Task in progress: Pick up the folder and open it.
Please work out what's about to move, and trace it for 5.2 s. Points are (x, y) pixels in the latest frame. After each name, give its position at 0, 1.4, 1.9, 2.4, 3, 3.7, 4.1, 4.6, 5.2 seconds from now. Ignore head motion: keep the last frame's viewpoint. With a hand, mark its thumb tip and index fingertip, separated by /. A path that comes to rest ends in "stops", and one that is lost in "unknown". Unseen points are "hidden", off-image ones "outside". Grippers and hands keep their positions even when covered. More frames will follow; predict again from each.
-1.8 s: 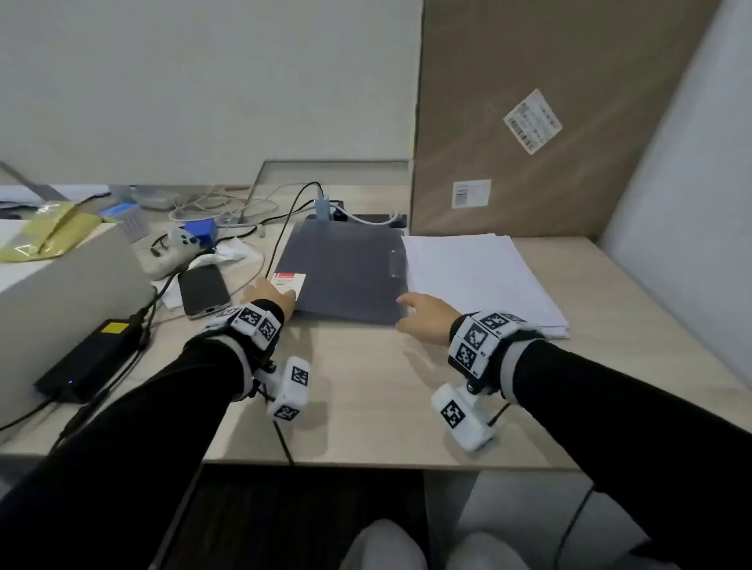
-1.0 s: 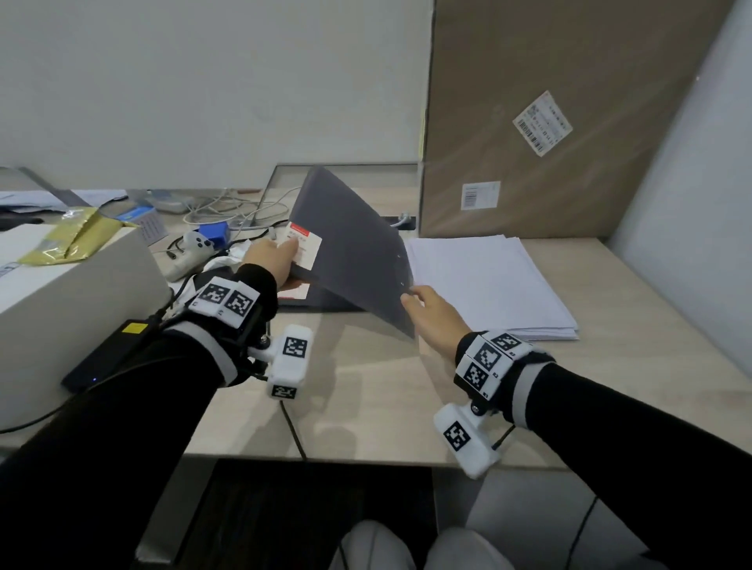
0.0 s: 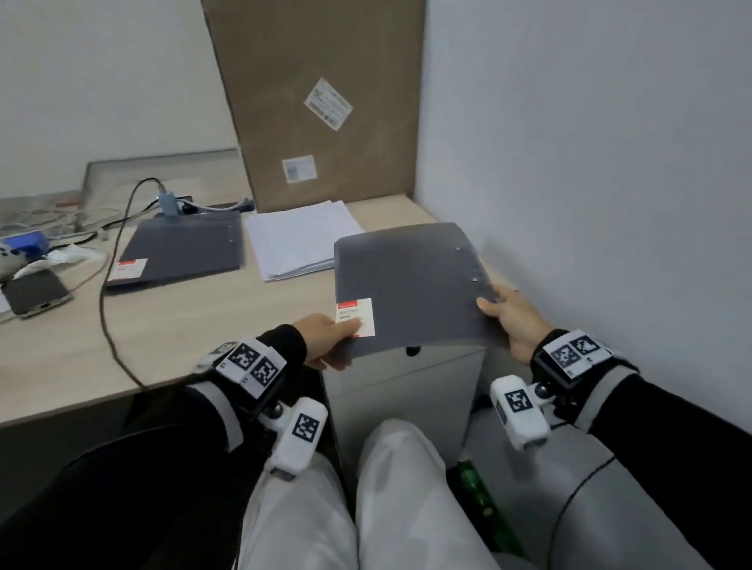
gray plastic clip folder: (411, 286) (329, 294) (342, 327) (354, 339) (361, 339) (380, 337) (385, 355) stops
left hand: (361, 317)/(354, 345) (284, 176)/(321, 220) (222, 371)/(221, 386) (231, 363)/(227, 320) (227, 326)/(232, 325) (299, 276)/(299, 277) (364, 299)/(360, 277) (360, 304)/(361, 277) (360, 304)/(360, 278)
right hand: (476, 303)/(467, 288) (300, 179)/(283, 196) (310, 311)/(322, 291) (319, 332)/(331, 292) (318, 333)/(330, 293) (396, 310)/(403, 283) (389, 287)/(394, 254) (380, 286)/(388, 261) (388, 277)/(389, 261)

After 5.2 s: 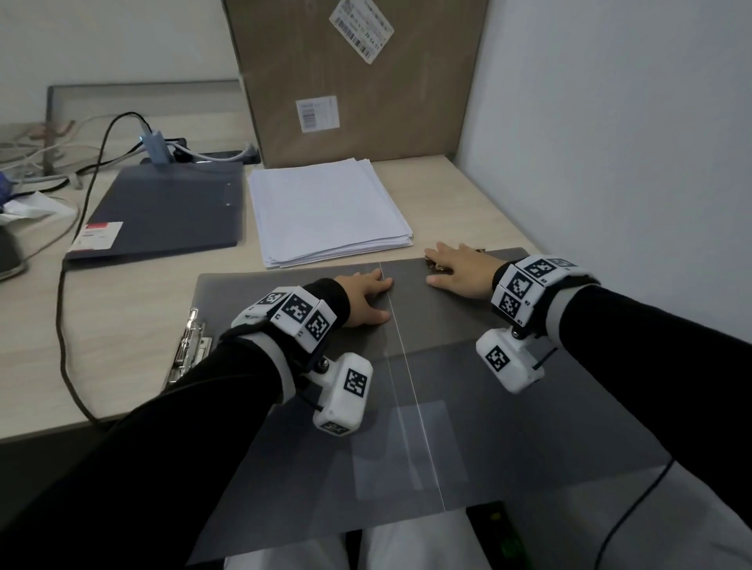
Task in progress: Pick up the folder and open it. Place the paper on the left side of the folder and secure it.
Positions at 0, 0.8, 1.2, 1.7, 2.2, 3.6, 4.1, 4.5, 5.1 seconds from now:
sheaf of white paper: (328, 210) (328, 210) (328, 210) (328, 210) (328, 210) (326, 201) (322, 184) (329, 148) (341, 199)
left hand: (388, 314)/(390, 276) (388, 316)/(391, 276) (387, 303)/(385, 266) (288, 227)/(279, 215) (292, 214)/(268, 215) (280, 204)/(261, 198) (267, 200)/(268, 199) (255, 235)/(267, 204) (219, 269)/(225, 256)
right hand: (427, 277)/(427, 253) (500, 225)/(489, 232) (509, 245)/(517, 229) (402, 222)/(406, 210) (373, 231)/(391, 231) (372, 239)/(396, 220) (370, 220)/(390, 220) (380, 169)/(370, 158) (397, 229)/(396, 224)

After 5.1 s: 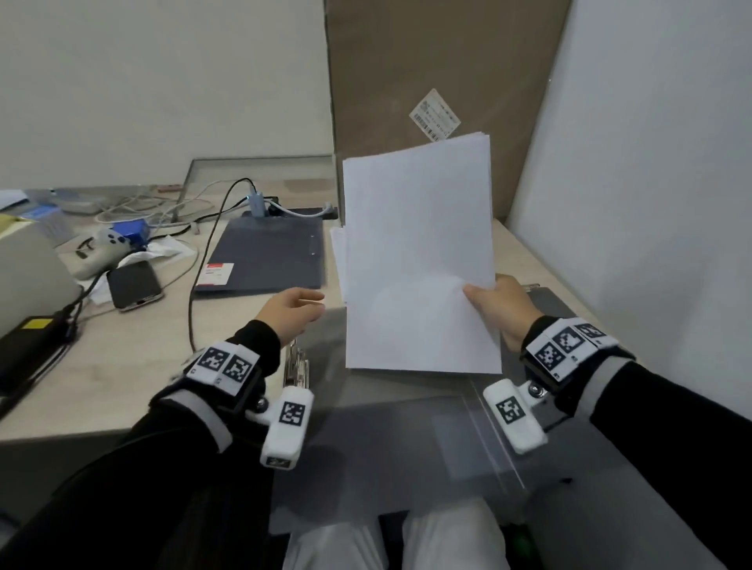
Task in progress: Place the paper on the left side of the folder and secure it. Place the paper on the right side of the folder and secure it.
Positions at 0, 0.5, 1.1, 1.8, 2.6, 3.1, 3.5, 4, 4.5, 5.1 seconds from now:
sheaf of white paper: (419, 259) (396, 364) (373, 379) (376, 391) (370, 389) (370, 387) (381, 404) stops
left hand: (321, 308)/(325, 298) (301, 396)/(304, 379) (305, 399)/(306, 377) (307, 399)/(290, 360) (296, 345)/(293, 345) (295, 413)/(271, 369) (295, 338)/(287, 338) (352, 277)/(342, 268) (367, 274)/(352, 265) (367, 260)/(351, 261)
right hand: (465, 286)/(463, 281) (448, 387)/(456, 382) (420, 395)/(427, 388) (460, 388)/(458, 393) (400, 403)/(414, 378) (403, 399)/(408, 372) (428, 341)/(427, 343) (452, 280)/(457, 272) (442, 278)/(451, 268) (435, 274)/(448, 270)

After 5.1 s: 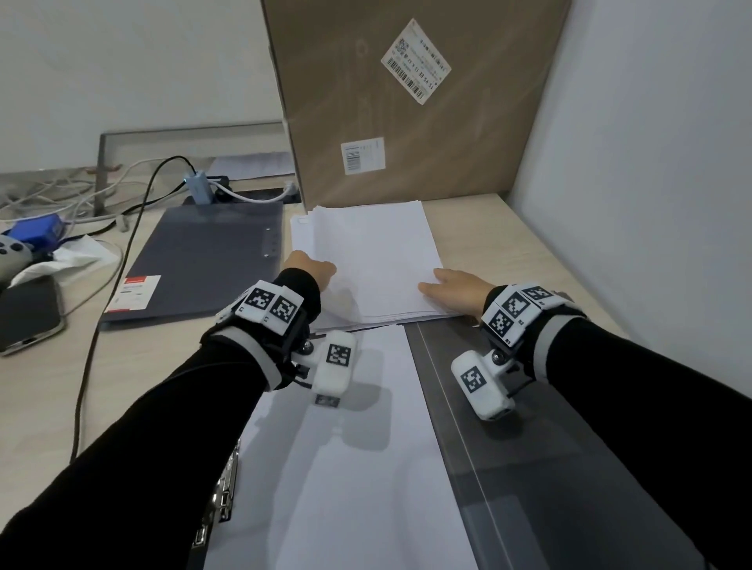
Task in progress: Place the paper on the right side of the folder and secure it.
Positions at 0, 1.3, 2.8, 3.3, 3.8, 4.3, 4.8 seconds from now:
sheaf of white paper: (374, 261) (396, 267) (549, 476) (537, 488) (532, 461) (560, 491) (545, 467)
left hand: (330, 270)/(310, 268) (319, 299)/(324, 284) (464, 470)/(448, 437) unknown
right hand: (420, 283)/(437, 272) (468, 299)/(458, 290) (690, 517)/(674, 510) (677, 527)/(698, 545) (644, 474)/(648, 482) (702, 514)/(680, 509) (691, 499)/(667, 524)

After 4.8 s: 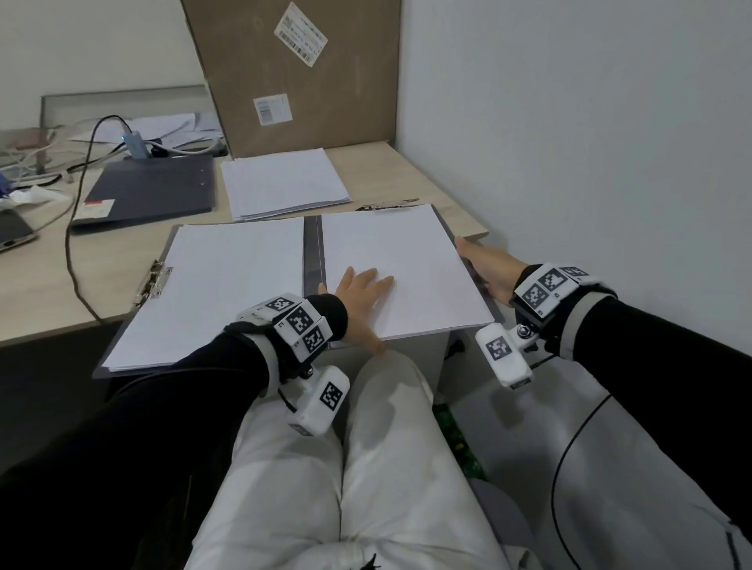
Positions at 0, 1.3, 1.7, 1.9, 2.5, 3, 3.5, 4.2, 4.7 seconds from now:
gray plastic clip folder: (314, 276) (314, 276) (314, 276) (314, 276) (314, 276) (314, 276) (311, 283) (267, 267) (362, 199)
sheaf of white paper: (217, 288) (217, 288) (217, 288) (217, 288) (217, 288) (217, 288) (217, 288) (198, 249) hidden
sheaf of white paper: (399, 268) (395, 306) (402, 311) (402, 309) (411, 308) stops
left hand: (388, 357)/(390, 276) (383, 174)/(381, 181) (354, 214)/(347, 219) (351, 211)/(347, 207) (354, 213)/(344, 227) (340, 198)/(340, 188) (147, 265)/(130, 254) (63, 140)/(117, 185) (315, 116)/(331, 139)
right hand: (450, 237)/(450, 263) (398, 233)/(427, 217) (399, 233)/(423, 217) (396, 234)/(423, 218) (398, 236)/(425, 221) (396, 235)/(418, 201) (268, 270)/(278, 234) (217, 221)/(233, 214) (368, 125)/(367, 136)

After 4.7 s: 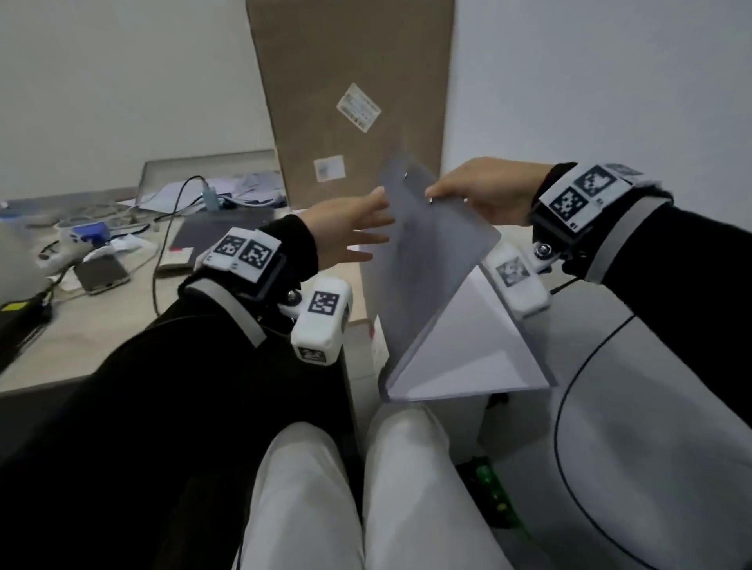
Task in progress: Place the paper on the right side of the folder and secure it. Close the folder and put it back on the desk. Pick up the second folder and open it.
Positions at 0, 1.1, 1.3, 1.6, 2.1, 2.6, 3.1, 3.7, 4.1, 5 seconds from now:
gray plastic clip folder: (425, 264) (440, 249) (421, 227) (435, 212) (439, 213) (423, 221) (439, 220) stops
gray plastic clip folder: (211, 229) (211, 229) (211, 229) (211, 229) (211, 229) (211, 229) (211, 229) (227, 234) (216, 218) (363, 264)
left hand: (382, 190)/(392, 206) (390, 274)/(388, 252) (392, 247)/(392, 231) (404, 224)/(407, 213) (383, 213)/(380, 213) (340, 226)/(346, 220) (224, 241)/(219, 237) (185, 252)/(171, 261) (181, 229)/(183, 227) (304, 280)/(294, 257)
right hand: (426, 197)/(425, 206) (497, 251)/(499, 251) (446, 260)/(449, 227) (450, 240)/(413, 215) (451, 227)/(416, 208) (436, 248)/(412, 223) (313, 230)/(301, 220) (250, 266)/(259, 252) (242, 236)/(257, 237) (420, 269)/(409, 255)

